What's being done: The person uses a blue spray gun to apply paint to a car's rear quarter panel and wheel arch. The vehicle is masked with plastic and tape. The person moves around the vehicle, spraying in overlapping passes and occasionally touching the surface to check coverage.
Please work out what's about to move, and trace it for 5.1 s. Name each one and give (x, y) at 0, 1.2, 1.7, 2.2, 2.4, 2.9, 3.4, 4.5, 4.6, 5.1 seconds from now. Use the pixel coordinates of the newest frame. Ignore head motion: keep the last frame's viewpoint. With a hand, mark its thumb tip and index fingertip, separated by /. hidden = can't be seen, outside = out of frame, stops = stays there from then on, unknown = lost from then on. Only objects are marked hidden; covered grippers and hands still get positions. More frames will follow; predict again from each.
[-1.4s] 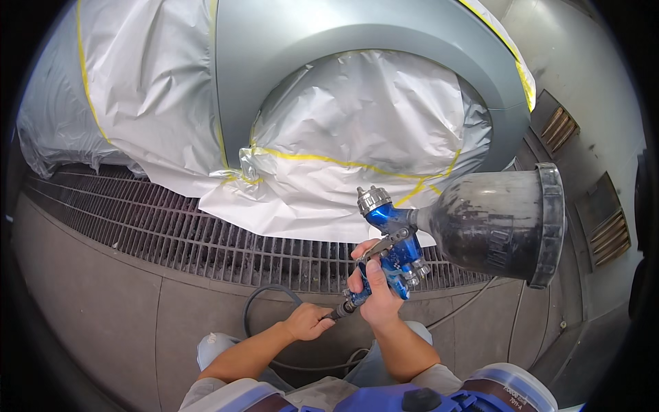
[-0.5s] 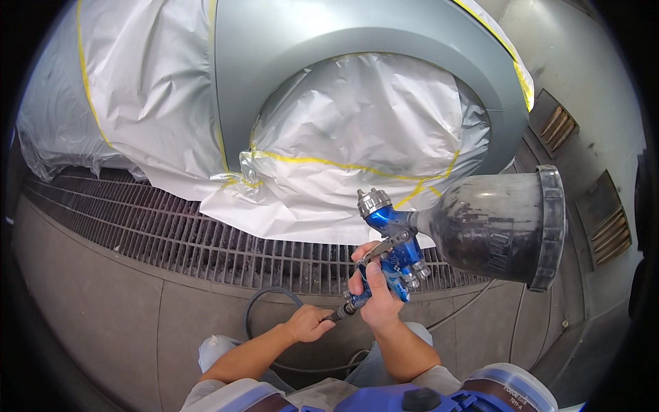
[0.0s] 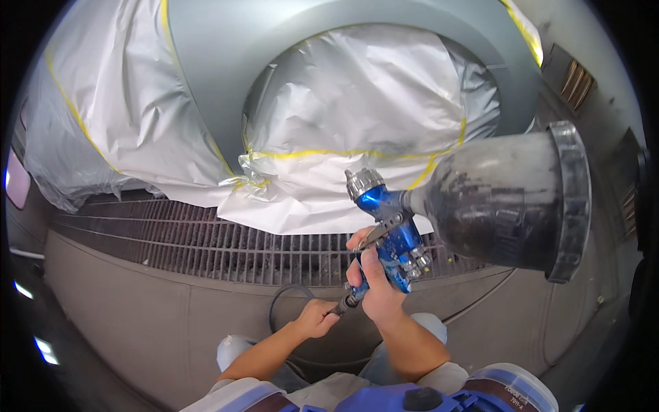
blue spray gun with paint cup: (402, 214) (465, 208) (482, 180) (377, 162) (356, 109) (400, 149) (386, 149) (380, 126) (376, 124) (351, 128)
gray air hose: (280, 293) (316, 305) (304, 295) (255, 264) (257, 238) (243, 206) (238, 218) (245, 193) stops
left hand: (340, 317)/(333, 317) (379, 313)/(365, 318) (369, 314)/(359, 318) (323, 336)/(319, 339) (316, 312)/(316, 322) (343, 265)/(361, 254) (339, 265)/(350, 256) (325, 233)/(337, 223) stops
right hand: (366, 252)/(362, 241) (456, 239)/(431, 228) (438, 226)/(436, 204) (356, 211)/(336, 194) (337, 154)/(325, 153) (379, 180)/(350, 178) (366, 177)/(344, 178) (343, 148)/(333, 149) (341, 147)/(331, 150) (319, 155)/(315, 153)

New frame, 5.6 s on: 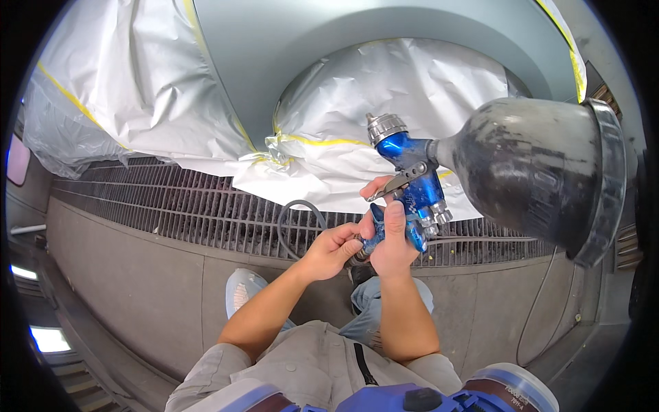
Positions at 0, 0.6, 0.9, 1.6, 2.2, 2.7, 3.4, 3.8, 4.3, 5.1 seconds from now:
blue spray gun with paint cup: (421, 164) (439, 175) (416, 175) (397, 165) (451, 190) (414, 191) (421, 201) (436, 191) (423, 183) (436, 187)
gray air hose: (300, 202) (299, 206) (297, 207) (297, 207) (312, 206) (290, 217) (285, 221) (293, 221) (275, 223) (281, 221)
left hand: (359, 244)/(371, 233) (363, 242)/(374, 236) (359, 252)/(371, 243) (353, 251)/(364, 243) (366, 252)/(376, 245) (351, 254)/(367, 257) (342, 256)/(349, 263) (254, 329)/(245, 329) (260, 353)/(257, 353) (256, 351)/(254, 351)
right hand: (397, 200)/(382, 184) (404, 204)/(397, 189) (393, 212)/(380, 198) (384, 208)/(367, 194) (418, 220)/(408, 197) (392, 228)/(382, 202) (394, 236)/(385, 215) (415, 224)/(401, 207) (404, 218)/(389, 202) (417, 214)/(399, 203)

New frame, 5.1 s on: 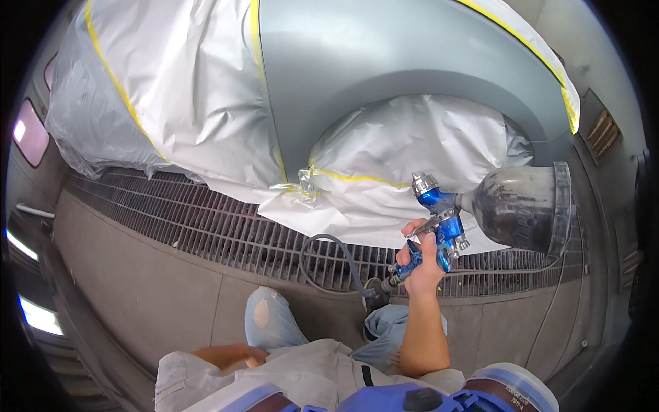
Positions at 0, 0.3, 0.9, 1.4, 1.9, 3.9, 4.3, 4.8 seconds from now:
blue spray gun with paint cup: (447, 211) (456, 211) (449, 211) (445, 207) (450, 208) (450, 209) (459, 213) (417, 213)
gray air hose: (322, 236) (326, 236) (330, 236) (333, 237) (336, 237) (336, 235) (347, 236) (371, 246)
left hand: (265, 370)/(262, 370) (265, 369)/(262, 370) (263, 372)/(260, 372) (262, 372)/(258, 372) (260, 372)/(256, 372) (258, 374)/(254, 375) (257, 370)/(253, 371) (262, 341)/(258, 343)
right hand: (433, 232)/(418, 225) (438, 231)/(424, 223) (430, 233)/(419, 225) (426, 229)/(416, 224) (430, 230)/(420, 225) (433, 229)/(421, 226) (437, 231)/(425, 226) (400, 233)/(390, 230)

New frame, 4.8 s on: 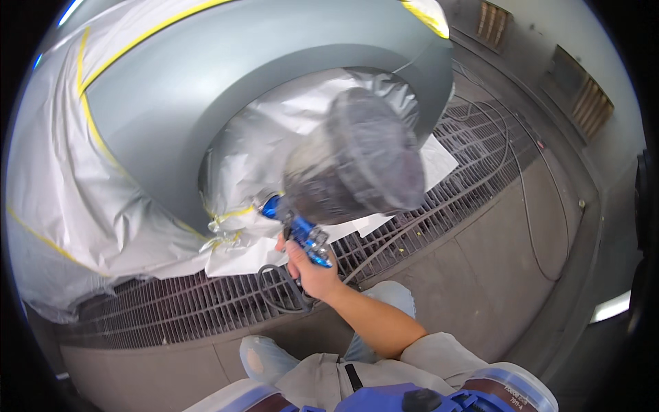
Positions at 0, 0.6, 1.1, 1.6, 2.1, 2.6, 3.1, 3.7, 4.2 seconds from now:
blue spray gun with paint cup: (295, 215) (308, 204) (325, 197) (326, 197) (340, 192) (309, 207) (312, 203) (304, 196) (328, 93)
gray air hose: (270, 268) (279, 266) (280, 264) (276, 265) (269, 262) (243, 271) (239, 277) (228, 266) (236, 242)
left hand: (278, 383)/(277, 386) (275, 373)/(274, 376) (275, 374)/(275, 377) (277, 377)/(277, 380) (279, 388)/(281, 390) (293, 406)/(295, 406) (300, 407)/(303, 407) outside outside
right hand: (287, 243)/(281, 244) (300, 233)/(291, 232) (313, 223)/(303, 221) (315, 224)/(305, 224) (327, 218)/(316, 218) (301, 236)/(295, 236) (305, 233)/(297, 232) (297, 224)/(291, 222) (336, 135)/(326, 152)

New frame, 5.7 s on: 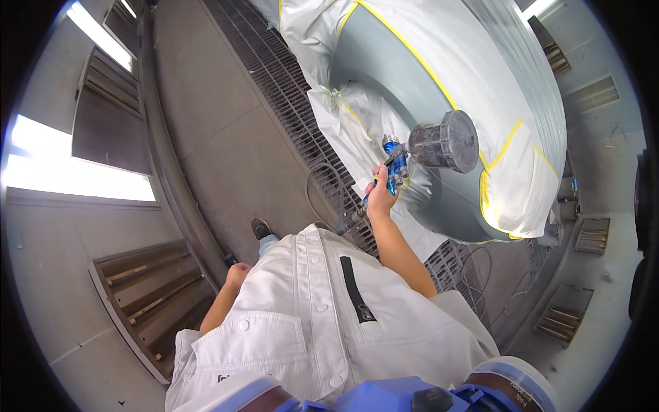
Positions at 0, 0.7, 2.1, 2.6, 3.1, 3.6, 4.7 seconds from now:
blue spray gun with paint cup: (399, 157) (399, 154) (355, 132) (351, 119) (341, 135) (336, 140) (352, 138)
gray air hose: (322, 164) (326, 163) (311, 112) (322, 108) (308, 123) (303, 124) (293, 148)
left hand: (253, 269)/(250, 271) (249, 261)/(247, 268) (190, 186)/(191, 189) (285, 147)/(292, 147) (301, 148)/(305, 154) (297, 152)/(300, 154) (307, 144)/(309, 149)
right hand: (385, 166)/(378, 169) (383, 163)/(376, 167) (337, 134)/(338, 132) (332, 125)/(336, 122) (319, 136)/(320, 132) (315, 139)/(317, 135) (330, 139)/(329, 134)

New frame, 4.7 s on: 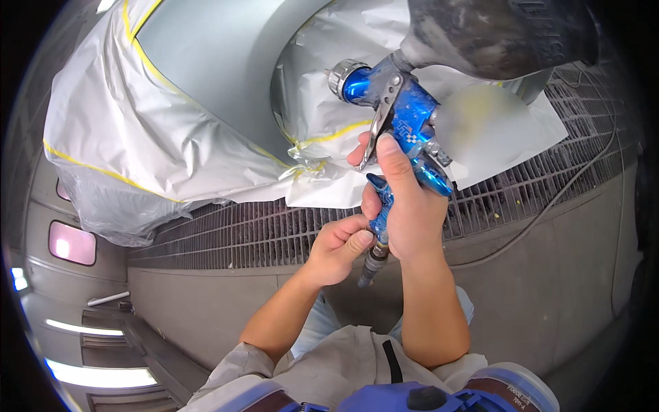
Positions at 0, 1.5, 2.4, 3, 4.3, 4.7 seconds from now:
blue spray gun with paint cup: (397, 87) (450, 93) (439, 43) (459, 43) (450, 46) (448, 47)
gray air hose: (364, 283) (332, 188) (367, 140) (395, 124) (383, 139) (381, 140)
left hand: (368, 232)/(382, 232) (372, 244)/(380, 244) (378, 265)/(364, 253) (381, 110)/(347, 76) (347, 44)/(309, 32) (340, 40)/(304, 28)
right hand: (385, 140)/(367, 144) (440, 147)/(422, 141) (440, 85)/(416, 82) (461, 78)/(438, 74) (453, 83)/(434, 82) (451, 84)/(431, 82)

